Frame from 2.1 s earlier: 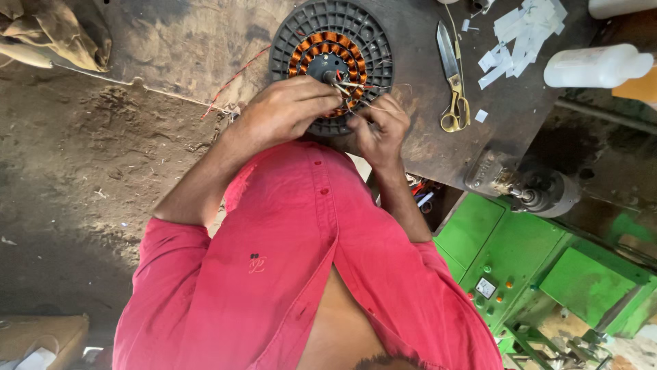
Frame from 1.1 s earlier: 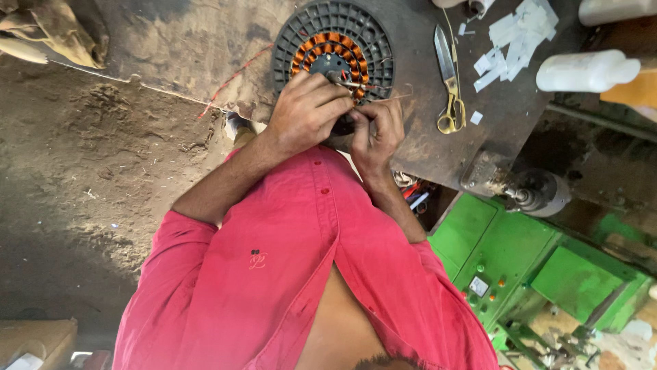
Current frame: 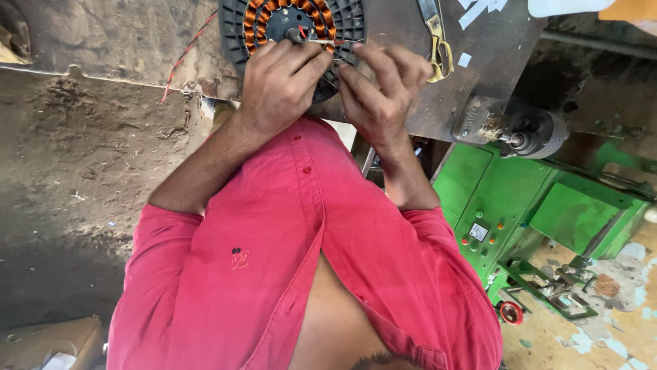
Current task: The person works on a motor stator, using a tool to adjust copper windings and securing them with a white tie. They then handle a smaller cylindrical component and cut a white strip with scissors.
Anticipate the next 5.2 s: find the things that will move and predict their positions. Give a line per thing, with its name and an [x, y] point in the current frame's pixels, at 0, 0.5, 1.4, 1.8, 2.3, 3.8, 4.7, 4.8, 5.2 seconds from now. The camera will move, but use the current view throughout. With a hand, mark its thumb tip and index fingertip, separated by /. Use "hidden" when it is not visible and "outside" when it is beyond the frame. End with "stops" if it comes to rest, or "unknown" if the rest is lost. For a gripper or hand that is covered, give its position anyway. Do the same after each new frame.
left hand: [318, 66]/[327, 53] [316, 68]/[323, 49] [320, 62]/[321, 50] [322, 66]/[322, 54] [322, 70]/[325, 58] [331, 78]/[331, 65] [327, 81]/[328, 74] [329, 81]/[325, 73] [329, 85]/[326, 79]
right hand: [341, 75]/[346, 67] [342, 57]/[345, 55] [342, 40]/[340, 41] [343, 44]/[342, 44] [350, 68]/[354, 62] [339, 74]/[343, 71] [345, 75]/[352, 72] [339, 78]/[350, 75] [343, 83]/[349, 76]

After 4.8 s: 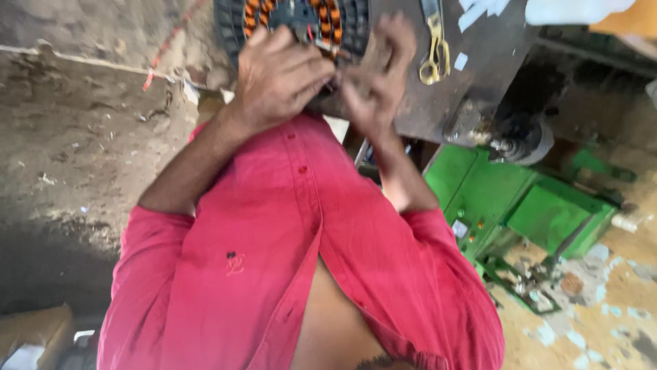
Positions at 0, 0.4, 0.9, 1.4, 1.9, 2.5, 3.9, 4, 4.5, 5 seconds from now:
motor stator with copper windings and lead wires: [293, 20] [294, 25] [291, 28] [290, 23] [292, 21] [287, 18] outside [277, 5] [292, 24] [293, 26]
scissors with brass handles: [433, 28] [433, 28] [433, 28] [433, 28] [433, 28] [433, 28] [367, 99] [354, 105] [328, 109] [325, 97]
left hand: [328, 79]/[325, 70] [328, 83]/[326, 77] [328, 88]/[326, 73] [323, 76]/[317, 63] [322, 74]/[321, 59] [315, 69]/[313, 53] [279, 77]/[275, 72] [284, 77]/[279, 72] [296, 84]/[293, 78] [299, 83]/[294, 78]
right hand: [337, 75]/[349, 73] [340, 81]/[348, 74] [354, 89]/[362, 83] [321, 79]/[327, 62] [322, 57]/[349, 72] [312, 66]/[324, 55] [364, 101]/[357, 88] [350, 110]/[344, 99] [317, 109]/[309, 93] [314, 97]/[310, 86]

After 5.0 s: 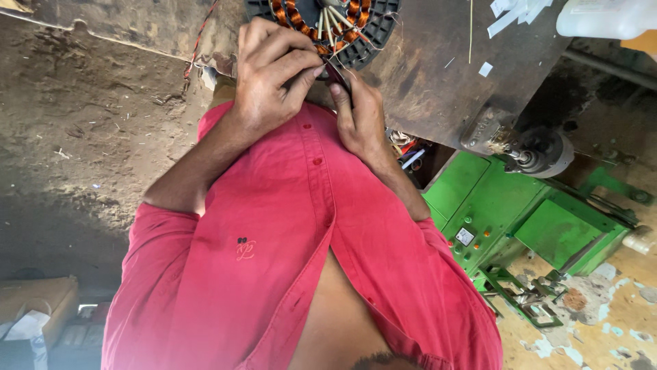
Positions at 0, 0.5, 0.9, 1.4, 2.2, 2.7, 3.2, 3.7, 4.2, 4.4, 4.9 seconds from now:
motor stator with copper windings and lead wires: [320, 9] [317, 4] [317, 10] [321, 17] [304, 9] [315, 18] stops
scissors with brass handles: [345, 86] [350, 99] [382, 108] [374, 95] [385, 105] [406, 89] [394, 86] [376, 85] [378, 84] [378, 84] [383, 94]
left hand: [321, 69]/[316, 63] [327, 83]/[326, 79] [319, 105]/[325, 99] [320, 111]/[328, 104] [364, 111]/[368, 104] [351, 133]/[357, 124] [344, 112]/[347, 110] [338, 65]/[334, 61] [341, 70]/[337, 68] [340, 72]/[336, 70] [364, 80]/[360, 81]
right hand: [334, 84]/[331, 73] [340, 95]/[340, 95] [359, 103]/[351, 90] [344, 86]/[352, 87] [366, 105]/[357, 98] [370, 81]/[369, 77] [357, 74]/[365, 79] [348, 69]/[348, 71] [346, 67]/[347, 77] [347, 68]/[348, 75] [361, 74]/[363, 81]

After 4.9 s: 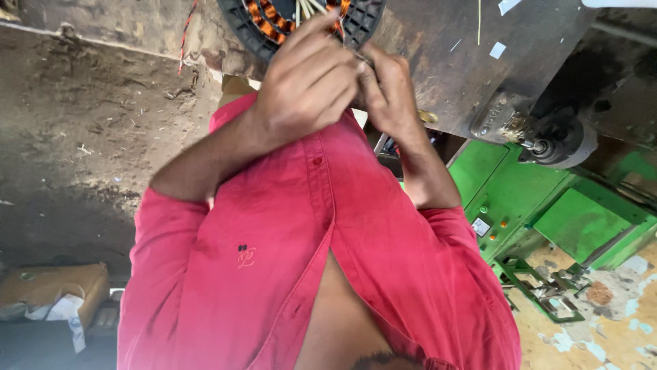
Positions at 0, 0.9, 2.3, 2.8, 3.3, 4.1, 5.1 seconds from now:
motor stator with copper windings and lead wires: [298, 4] [302, 13] [258, 19] [258, 19] [258, 19] [258, 19] [290, 19]
scissors with brass handles: [382, 82] [407, 66] [397, 80] [399, 76] [402, 80] [408, 73] [408, 73]
left hand: [356, 71]/[352, 72] [348, 115]/[344, 110] unknown
right hand: [358, 61]/[361, 69] [350, 70]/[352, 61] [354, 52]/[369, 52] [359, 56]/[374, 45] [360, 53]/[377, 45] [382, 20]/outside [318, 75]/[316, 56]

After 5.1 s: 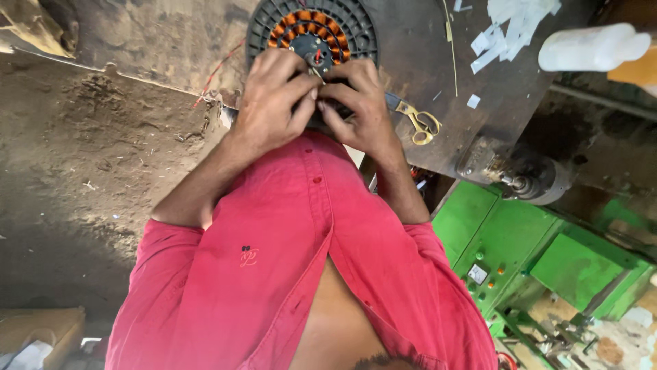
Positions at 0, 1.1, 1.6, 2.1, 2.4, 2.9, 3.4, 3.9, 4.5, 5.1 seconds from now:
left hand: [313, 95]/[316, 81] [303, 81]/[307, 73] [302, 96]/[308, 85] [294, 97]/[304, 87] [296, 99]/[306, 89] [300, 97]/[305, 87] [304, 92]/[311, 79] [300, 75]/[298, 71] [303, 94]/[310, 81] [303, 111]/[308, 87]
right hand: [325, 105]/[323, 89] [309, 92]/[315, 82] [318, 101]/[319, 92] [315, 101]/[320, 93] [317, 100]/[323, 95] [315, 98]/[320, 92] [313, 99]/[319, 83] [313, 89]/[316, 82] [324, 104]/[324, 89] [325, 97]/[331, 92]

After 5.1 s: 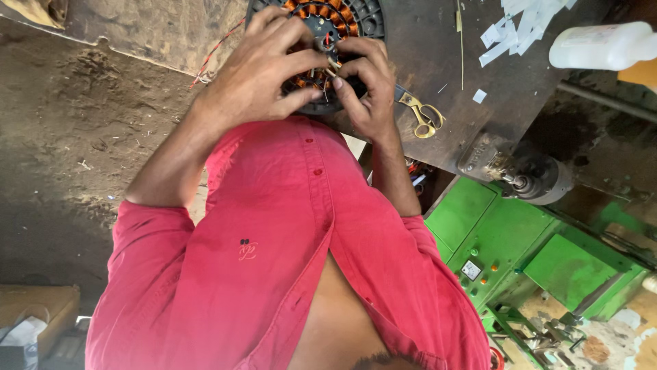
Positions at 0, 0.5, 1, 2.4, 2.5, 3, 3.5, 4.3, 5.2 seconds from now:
left hand: [311, 94]/[319, 69] [312, 70]/[312, 64] [313, 65]/[310, 60] [302, 81]/[308, 78] [302, 81]/[308, 79] [318, 86]/[316, 73] [326, 94]/[318, 73] [325, 84]/[327, 70] [316, 75]/[324, 63]
right hand: [336, 81]/[341, 75] [329, 85]/[331, 71] [328, 87]/[331, 73] [322, 91]/[329, 84] [321, 91]/[328, 84] [322, 89]/[327, 79] [324, 88]/[333, 70] [335, 84]/[338, 76] [328, 90]/[330, 81]

